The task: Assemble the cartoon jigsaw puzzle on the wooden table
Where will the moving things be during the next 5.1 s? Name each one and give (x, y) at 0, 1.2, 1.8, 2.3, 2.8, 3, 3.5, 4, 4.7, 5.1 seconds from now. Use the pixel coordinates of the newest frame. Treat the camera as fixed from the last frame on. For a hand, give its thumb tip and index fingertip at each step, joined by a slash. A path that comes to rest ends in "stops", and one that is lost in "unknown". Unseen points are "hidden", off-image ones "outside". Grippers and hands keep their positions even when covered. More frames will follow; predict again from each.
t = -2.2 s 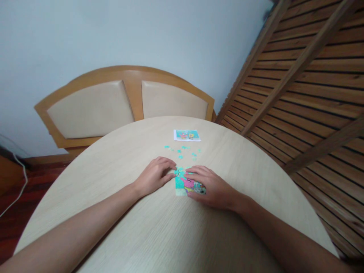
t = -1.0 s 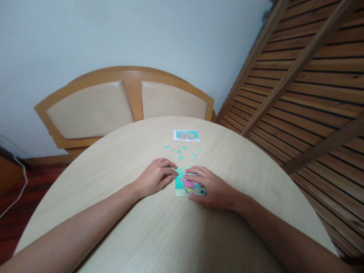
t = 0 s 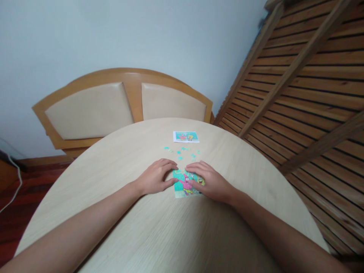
pale green puzzle piece: (172, 152) (172, 152) (172, 152) (172, 152) (172, 152) (172, 152) (172, 152) (172, 152) (172, 152) (180, 154)
right hand: (189, 182)/(183, 172) (189, 154)/(186, 146) (188, 156)/(190, 152) (186, 158)/(186, 157) (183, 170)/(181, 170) (183, 170)/(181, 170) (184, 170)/(182, 171) (181, 167)/(180, 168) (186, 156)/(182, 155) (177, 159)/(170, 153)

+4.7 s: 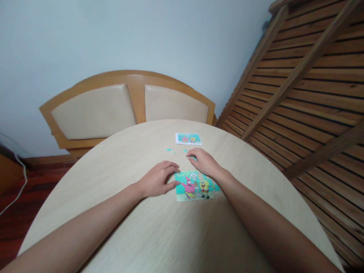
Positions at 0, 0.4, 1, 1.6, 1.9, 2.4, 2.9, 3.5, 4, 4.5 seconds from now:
partly assembled cartoon jigsaw puzzle: (195, 187) (195, 187) (195, 187) (192, 181) stops
pale green puzzle piece: (175, 153) (182, 156) (193, 160) (218, 171) (216, 174) (220, 178) (221, 176) (208, 174) (209, 176) (208, 178)
left hand: (179, 183)/(181, 174) (179, 184)/(181, 174) (178, 183)/(180, 173) (175, 176)/(178, 169) (179, 192)/(188, 179) stops
right hand: (188, 158)/(184, 157) (179, 161)/(172, 155) (199, 164)/(191, 162) (218, 173)/(216, 171) (217, 175)/(214, 173) (219, 177)/(218, 176) (221, 179)/(219, 175) (208, 175)/(209, 175) (209, 177)/(210, 176) (207, 179)/(209, 180)

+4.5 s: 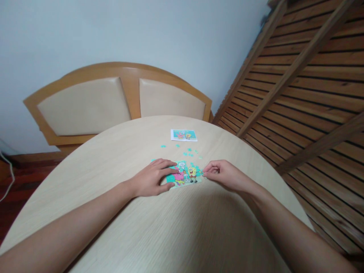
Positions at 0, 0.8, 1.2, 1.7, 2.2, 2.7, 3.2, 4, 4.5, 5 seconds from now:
partly assembled cartoon jigsaw puzzle: (185, 174) (185, 174) (185, 174) (185, 174) (185, 174) (185, 174) (185, 174) (185, 174) (186, 176) (185, 183)
pale green puzzle piece: (202, 174) (201, 178) (202, 177) (202, 180) (201, 181) (201, 181) (201, 181) hidden hidden hidden
right hand: (202, 175)/(203, 176) (201, 177)/(202, 178) (204, 177)/(203, 177) (204, 178)/(205, 181) (203, 166)/(199, 161) (211, 172)/(209, 170) (213, 177)/(211, 174) (206, 182)/(207, 180) (206, 180)/(209, 184) (198, 169)/(194, 155)

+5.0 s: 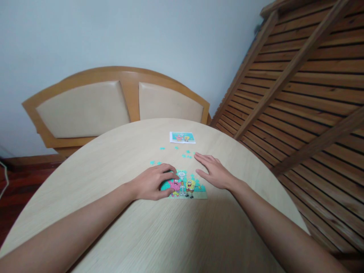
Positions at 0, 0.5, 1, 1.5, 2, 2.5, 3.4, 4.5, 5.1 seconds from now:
light green puzzle piece: (196, 155) (196, 159) (197, 161) (192, 164) (188, 167) (187, 168) hidden hidden hidden
turquoise puzzle piece: (162, 149) (162, 149) (162, 149) (162, 149) (162, 149) (162, 149) (162, 149) (163, 148) (155, 155)
left hand: (172, 191)/(180, 181) (173, 186)/(178, 178) (173, 187)/(179, 178) (173, 190)/(181, 179) (172, 191)/(182, 179) (173, 191)/(182, 179) (173, 190)/(181, 178) (159, 160)/(162, 149) (155, 156)/(157, 154)
right hand: (196, 170)/(193, 157) (196, 160)/(195, 159) (197, 163)/(197, 160) (192, 164)/(192, 163) (189, 167)/(188, 168) (189, 167)/(187, 168) (189, 171)/(185, 169) (188, 170)/(185, 169) (189, 166)/(186, 169)

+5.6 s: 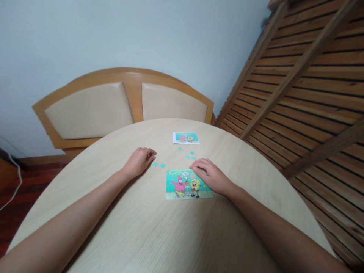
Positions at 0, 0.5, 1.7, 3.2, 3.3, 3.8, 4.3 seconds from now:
turquoise puzzle piece: (155, 155) (157, 157) (202, 167) (204, 174) stops
turquoise and white puzzle piece: (193, 159) (193, 159) (193, 159) (196, 159) (200, 160) (203, 163) (203, 163)
left hand: (155, 157)/(156, 156) (156, 157)/(158, 157) (182, 197)/(190, 183) (180, 197)/(188, 185) (180, 197)/(189, 185) (163, 167)/(168, 162) (171, 176)/(175, 168)
right hand: (193, 168)/(190, 171) (193, 168)/(190, 171) (203, 167)/(196, 166) (199, 164)/(195, 162) (202, 163)/(198, 164) (204, 164)/(200, 161) (203, 163)/(201, 162)

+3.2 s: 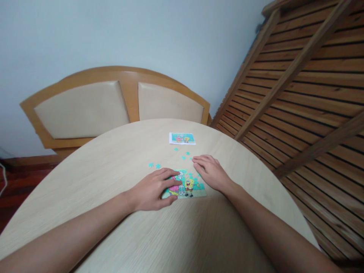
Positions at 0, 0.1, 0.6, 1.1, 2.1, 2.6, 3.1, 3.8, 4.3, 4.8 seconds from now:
turquoise and white puzzle piece: (192, 159) (196, 161) (198, 163) (198, 164) (191, 168) (193, 171) (193, 171) hidden hidden hidden
turquoise puzzle piece: (184, 158) (184, 158) (184, 158) (184, 158) (184, 158) (184, 158) (184, 158) (184, 158) (189, 160) (201, 165)
left hand: (175, 198)/(184, 185) (175, 198)/(184, 186) (158, 167)/(163, 162) (167, 177)/(171, 169) stops
right hand: (195, 164)/(190, 162) (197, 163)/(194, 164) (200, 165)/(196, 161) (198, 163)/(196, 162) (191, 167)/(191, 168) (194, 169)/(193, 170) (195, 169)/(194, 171) (193, 166)/(186, 158) (194, 165)/(186, 161) (205, 166)/(199, 165)

